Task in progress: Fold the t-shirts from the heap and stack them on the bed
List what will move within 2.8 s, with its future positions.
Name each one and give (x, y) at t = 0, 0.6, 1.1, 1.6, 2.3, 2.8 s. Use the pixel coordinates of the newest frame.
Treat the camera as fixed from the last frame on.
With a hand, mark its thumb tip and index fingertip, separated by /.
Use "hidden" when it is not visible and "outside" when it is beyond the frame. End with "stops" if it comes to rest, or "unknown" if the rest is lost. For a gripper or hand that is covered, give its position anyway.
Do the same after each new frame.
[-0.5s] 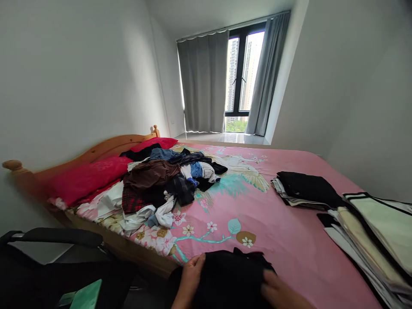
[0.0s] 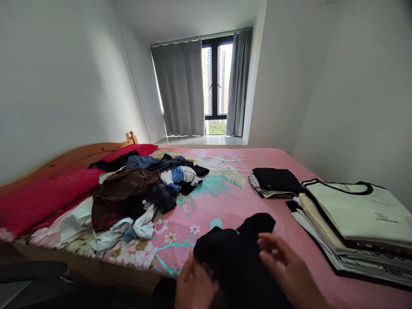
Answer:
black garment: (237, 260) (278, 280) (283, 277) (281, 263) (256, 259) (266, 270)
left hand: (196, 251)/(211, 247) (233, 281)/(238, 291) outside/(267, 297) (232, 252)/(233, 257) (195, 219)/(201, 215) (208, 232)/(206, 226)
right hand: (262, 251)/(262, 231) (317, 274)/(299, 238) (310, 261)/(303, 236) (329, 243)/(322, 226) (339, 220)/(321, 213) (316, 225)/(304, 224)

